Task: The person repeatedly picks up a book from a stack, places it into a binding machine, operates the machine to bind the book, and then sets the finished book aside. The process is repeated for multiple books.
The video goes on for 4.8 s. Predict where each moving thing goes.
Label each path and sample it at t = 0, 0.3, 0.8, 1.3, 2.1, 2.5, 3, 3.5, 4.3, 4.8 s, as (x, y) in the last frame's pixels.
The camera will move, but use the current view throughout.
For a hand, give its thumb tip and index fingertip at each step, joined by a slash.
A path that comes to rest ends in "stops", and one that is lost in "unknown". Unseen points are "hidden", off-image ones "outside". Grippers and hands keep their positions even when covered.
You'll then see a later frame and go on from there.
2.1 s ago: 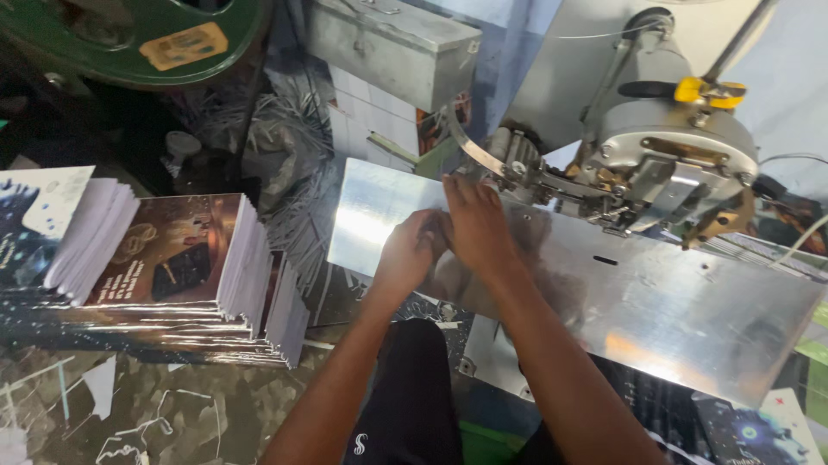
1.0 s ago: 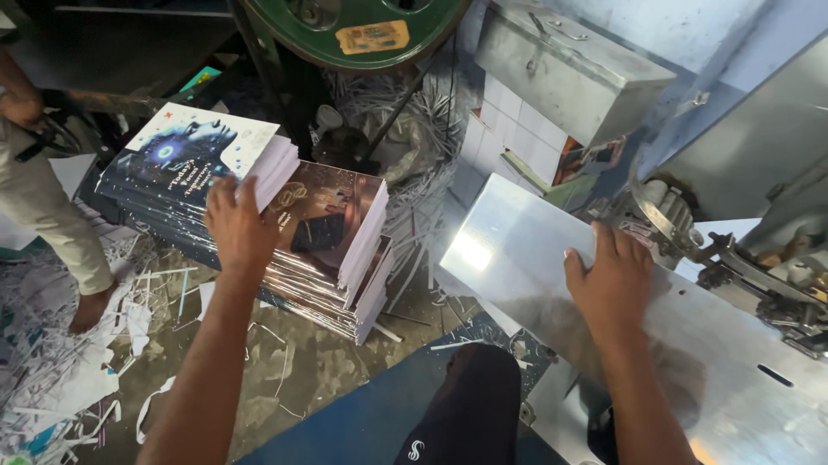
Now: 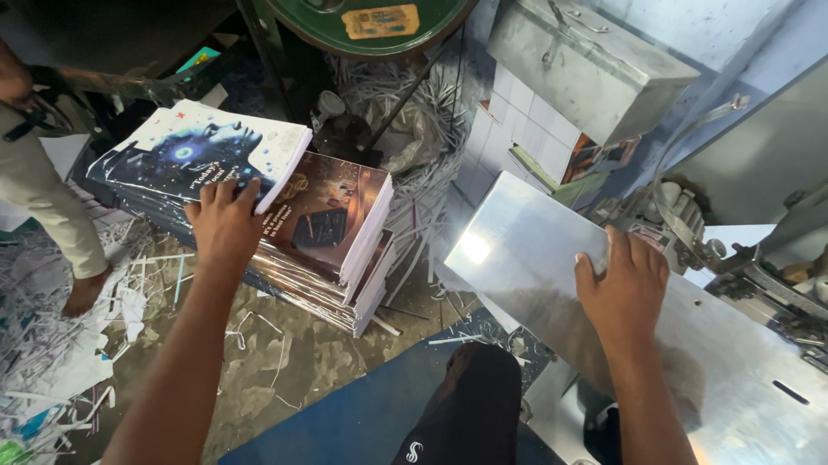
notebook with blue face cover: (207, 158) (234, 171) (298, 218) (334, 245) (373, 238) (373, 235) (383, 230) (479, 184) (541, 240) (565, 258)
left hand: (251, 216)/(254, 179) (285, 225)/(278, 193) (346, 276)/(345, 239) (392, 302)/(386, 263) (375, 208)/(375, 179) (373, 202)/(361, 174) (370, 183)/(359, 124) (347, 164)/(359, 130) (503, 164)/(500, 125) (518, 184)/(521, 171)
right hand: (582, 256)/(609, 227) (581, 254)/(609, 226) (474, 273)/(504, 237) (400, 277)/(394, 266) (438, 273)/(441, 250) (437, 275)/(438, 252) (462, 290)/(453, 289) (566, 258)/(566, 270) (667, 244)/(637, 258) (653, 271)/(641, 300)

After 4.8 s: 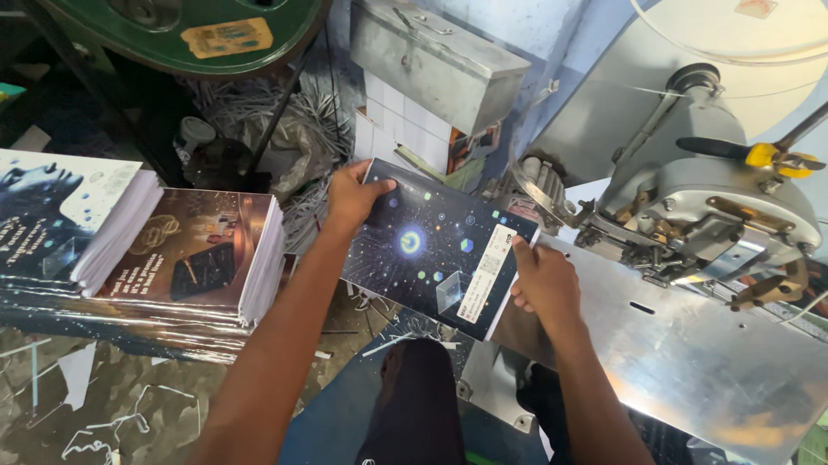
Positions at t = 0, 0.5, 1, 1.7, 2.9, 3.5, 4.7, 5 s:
notebook with blue face cover: (437, 248) (446, 253) (468, 266) (488, 276) (564, 311) (570, 314) (616, 337) (618, 338)
left hand: (392, 186)/(392, 172) (400, 191)/(394, 178) (429, 199)/(416, 168) (449, 213)/(448, 183) (524, 242)/(527, 210) (529, 248)/(529, 209) (578, 269)/(568, 231) (578, 271)/(569, 231)
right hand: (516, 240)/(515, 267) (524, 243)/(528, 276) (553, 257)/(552, 284) (577, 270)/(576, 299) (663, 310)/(685, 277) (670, 315)/(691, 282) (719, 341)/(740, 316) (722, 340)/(744, 319)

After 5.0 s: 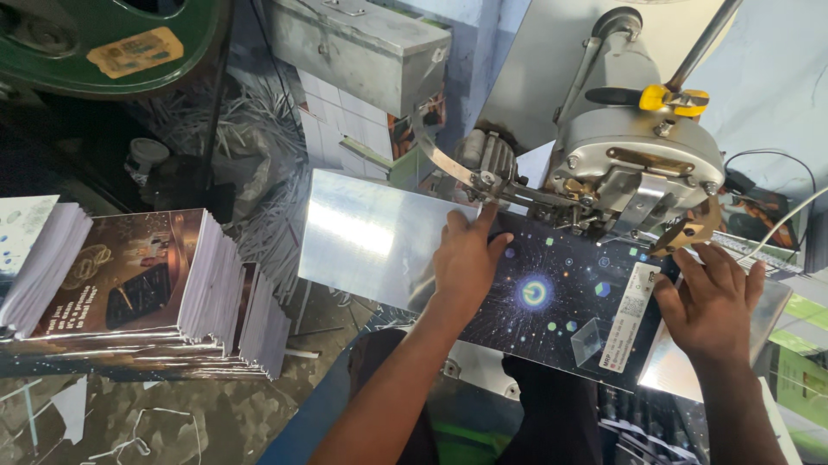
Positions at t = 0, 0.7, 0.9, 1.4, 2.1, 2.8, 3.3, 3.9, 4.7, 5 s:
notebook with blue face cover: (558, 300) (592, 305) (613, 310) (645, 319) (649, 319) (672, 322) (752, 332) outside (728, 325) (720, 346)
left hand: (507, 240)/(493, 201) (523, 263)/(526, 235) (539, 270)/(543, 240) (562, 278)/(568, 246) (566, 281)/(569, 249) (595, 307)/(601, 262) (742, 374)/(697, 371) outside (667, 311)/(664, 312) (667, 309)/(664, 314)
right hand: (658, 285)/(680, 260) (642, 269)/(663, 246) (596, 261)/(621, 232) (609, 265)/(625, 230) (613, 265)/(624, 235) (689, 309)/(695, 247) (785, 353)/(802, 302) outside (704, 389)/(751, 373) (750, 431)/(736, 405)

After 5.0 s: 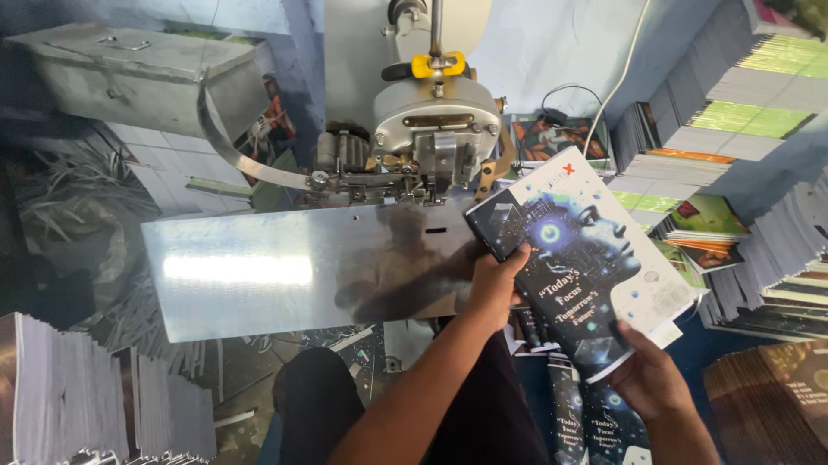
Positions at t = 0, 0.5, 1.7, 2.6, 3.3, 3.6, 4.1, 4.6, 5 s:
notebook with blue face cover: (580, 262) (662, 289) (646, 420) (646, 420) (646, 420) (646, 420) hidden hidden hidden
left hand: (529, 247)/(532, 252) (540, 247)/(528, 244) (532, 254)/(526, 241) (477, 258)/(473, 254) (357, 263)/(345, 251) (313, 276)/(297, 257) (261, 288)/(245, 264) (154, 337)/(133, 319) outside
right hand: (623, 324)/(612, 306) (686, 366)/(692, 342) outside (660, 327)/(657, 311) (466, 270)/(469, 240) (386, 278)/(382, 246) (302, 265)/(285, 219) (275, 260)/(272, 218) (275, 261)/(274, 221)

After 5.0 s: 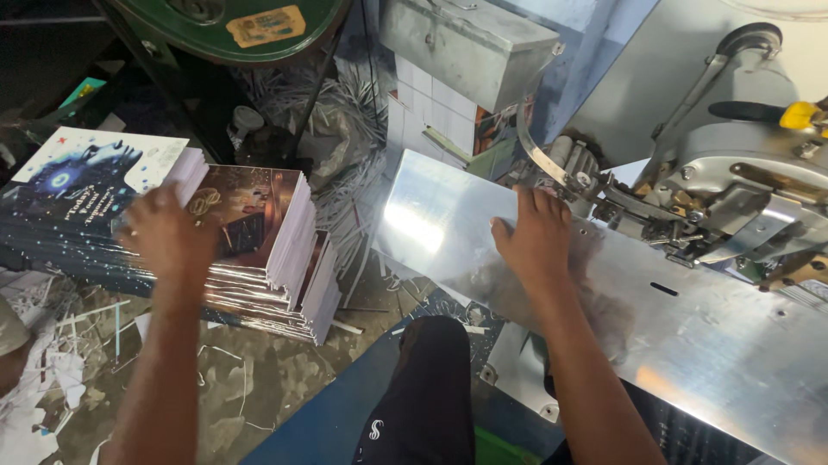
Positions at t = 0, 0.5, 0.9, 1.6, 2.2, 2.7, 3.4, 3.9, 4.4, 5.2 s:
notebook with blue face cover: (88, 183) (95, 192) (99, 186) (159, 205) (229, 241) (270, 259) (373, 272) (420, 261) (425, 255) (407, 241)
left hand: (223, 213)/(176, 192) (166, 246)/(123, 215) (156, 240)/(146, 217) (215, 242)/(217, 221) (278, 284)/(284, 260) (328, 324)/(326, 280) (341, 222)/(330, 195) (378, 215)/(374, 188) (343, 221)/(349, 221) (332, 274)/(336, 253)
right hand: (494, 223)/(515, 189) (495, 221)/(516, 188) (492, 221)/(513, 187) (495, 220)/(517, 183) (347, 263)/(346, 263) (342, 276)/(339, 269) (449, 299)/(443, 273) (489, 300)/(484, 274) (501, 293)/(491, 268) (524, 262)/(521, 237)

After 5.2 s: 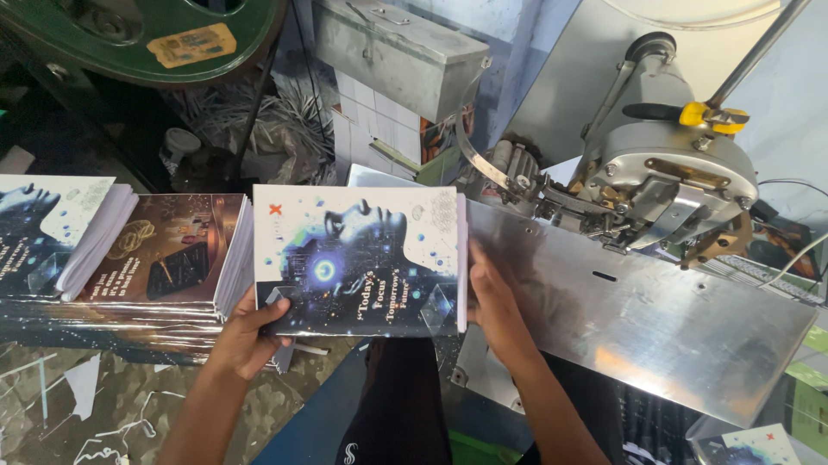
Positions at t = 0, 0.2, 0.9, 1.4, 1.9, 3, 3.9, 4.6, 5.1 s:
notebook with blue face cover: (358, 261) (347, 254) (321, 211) (380, 224) (405, 235) (411, 242) (476, 265) (505, 272) (529, 281)
left hand: (286, 302)/(289, 279) (275, 302)/(276, 275) (225, 216)/(235, 215) (294, 167)/(302, 160) (348, 176)/(349, 171) (359, 181)/(353, 153) (426, 201)/(419, 178) (450, 207)/(443, 180) (476, 214)/(471, 190)
right hand: (477, 268)/(473, 243) (464, 296)/(455, 257) (412, 295)/(403, 277) (459, 229)/(452, 219) (482, 221)/(476, 220) (484, 228)/(489, 245) (563, 250)/(570, 265) (594, 257)/(602, 268) (621, 270)/(634, 288)

